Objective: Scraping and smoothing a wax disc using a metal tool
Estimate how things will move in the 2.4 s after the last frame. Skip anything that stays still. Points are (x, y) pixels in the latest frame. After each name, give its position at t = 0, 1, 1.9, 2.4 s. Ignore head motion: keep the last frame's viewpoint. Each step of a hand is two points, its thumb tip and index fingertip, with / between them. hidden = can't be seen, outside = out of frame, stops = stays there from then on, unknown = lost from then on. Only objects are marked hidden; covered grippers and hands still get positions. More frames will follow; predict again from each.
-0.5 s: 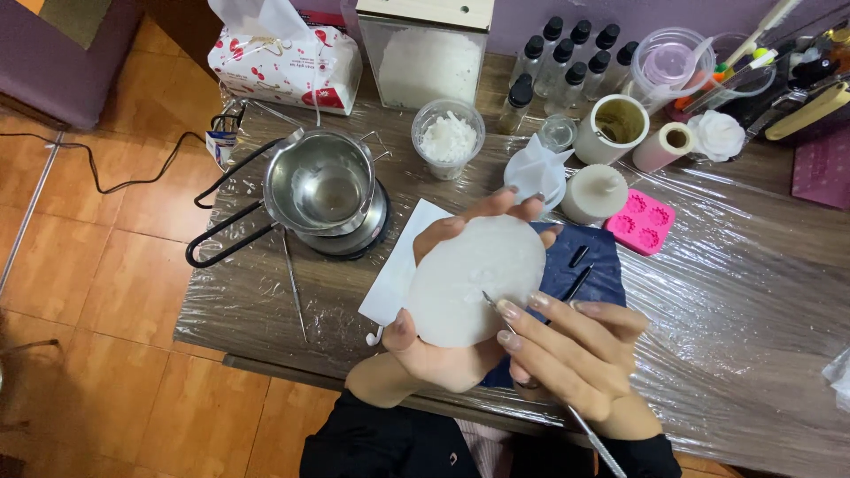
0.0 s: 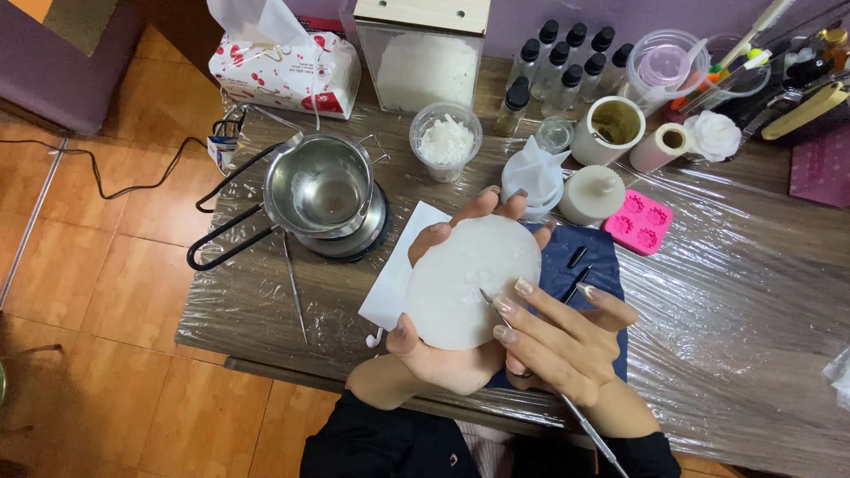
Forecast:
thin metal scraping tool: (556, 386) (581, 389) (554, 389) (559, 387)
left hand: (404, 319)/(443, 241) (400, 295)/(478, 240) (407, 313)/(461, 241) (419, 326)/(457, 252)
right hand: (517, 362)/(500, 333) (546, 376)/(507, 339) (516, 362)/(501, 334) (520, 360)/(502, 333)

